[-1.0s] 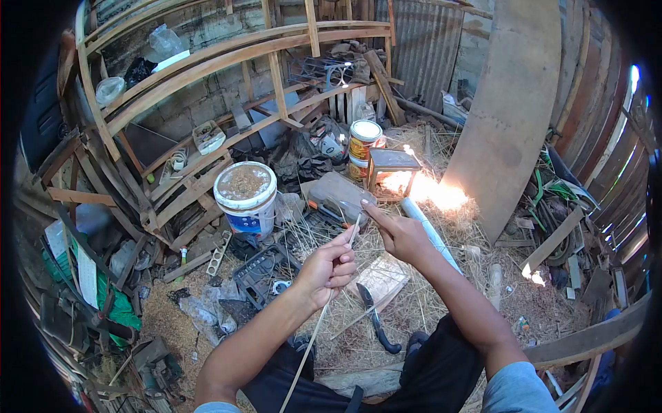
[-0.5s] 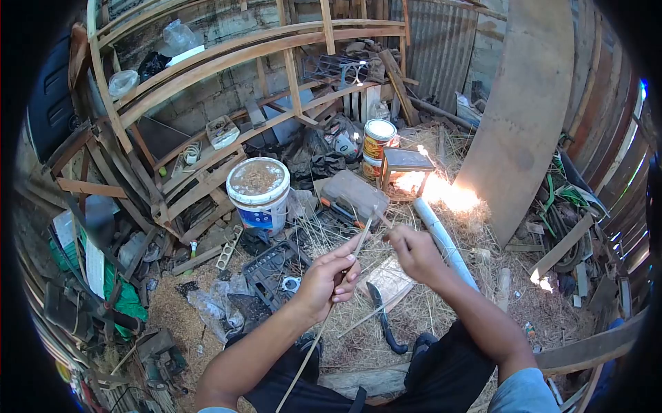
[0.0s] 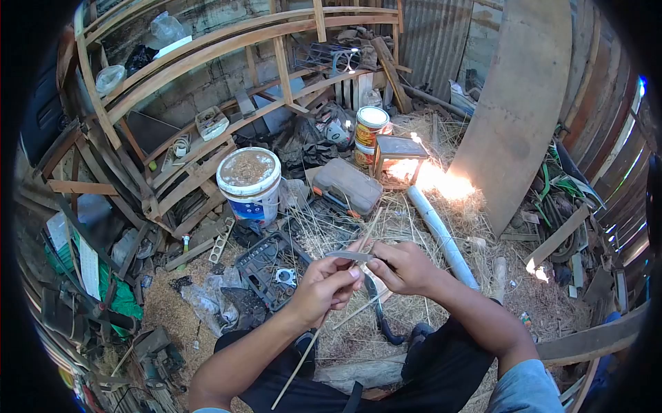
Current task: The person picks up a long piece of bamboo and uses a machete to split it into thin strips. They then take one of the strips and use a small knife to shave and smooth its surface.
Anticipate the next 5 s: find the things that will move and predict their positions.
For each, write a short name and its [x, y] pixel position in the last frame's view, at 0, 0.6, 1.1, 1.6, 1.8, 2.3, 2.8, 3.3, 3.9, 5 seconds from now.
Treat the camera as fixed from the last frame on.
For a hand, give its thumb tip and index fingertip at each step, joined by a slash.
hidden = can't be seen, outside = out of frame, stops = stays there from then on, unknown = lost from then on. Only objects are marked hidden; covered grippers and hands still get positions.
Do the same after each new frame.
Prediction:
thin bamboo strip: [327, 314] [328, 315] [323, 315] [335, 312] [338, 307] [335, 307] [345, 315] [339, 312] [325, 304] [343, 316]
small knife: [362, 257] [363, 262] [397, 190] [363, 262] [357, 264] [374, 238] [413, 187] [413, 191] [336, 250] [424, 176]
left hand: [355, 268]/[369, 257] [362, 269]/[366, 250] [355, 258]/[363, 251] [353, 268]/[362, 246] [356, 268]/[362, 246] [352, 264]/[360, 246] [362, 277]/[370, 256] [356, 271]/[364, 247] [338, 257]/[344, 234] [361, 274]/[367, 249]
right hand: [367, 266]/[379, 263] [373, 268]/[383, 264] [399, 205]/[407, 210] [366, 271]/[378, 265] [363, 270]/[373, 266] [377, 244]/[379, 241] [412, 207]/[418, 209] [405, 204]/[415, 211] [369, 266]/[339, 244] [425, 190]/[420, 167]

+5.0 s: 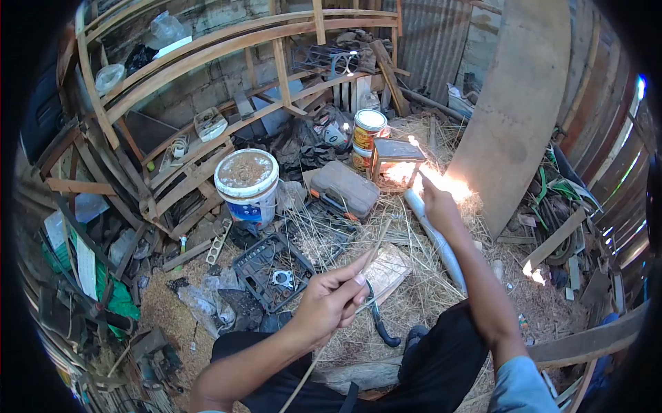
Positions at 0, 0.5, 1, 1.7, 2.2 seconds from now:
thin bamboo strip: [341, 318] [325, 315] [316, 305] [316, 309] [322, 303]
small knife: [421, 180] [378, 201] [337, 249] [336, 255] [341, 247]
left hand: [359, 276]/[365, 251] [348, 270]/[358, 247] [333, 254]/[342, 232] [336, 259]/[347, 232] [337, 253]/[346, 229]
right hand: [422, 194]/[418, 170] [386, 221]/[377, 194] [357, 265]/[338, 236] [369, 268]/[341, 245] [371, 256]/[348, 234]

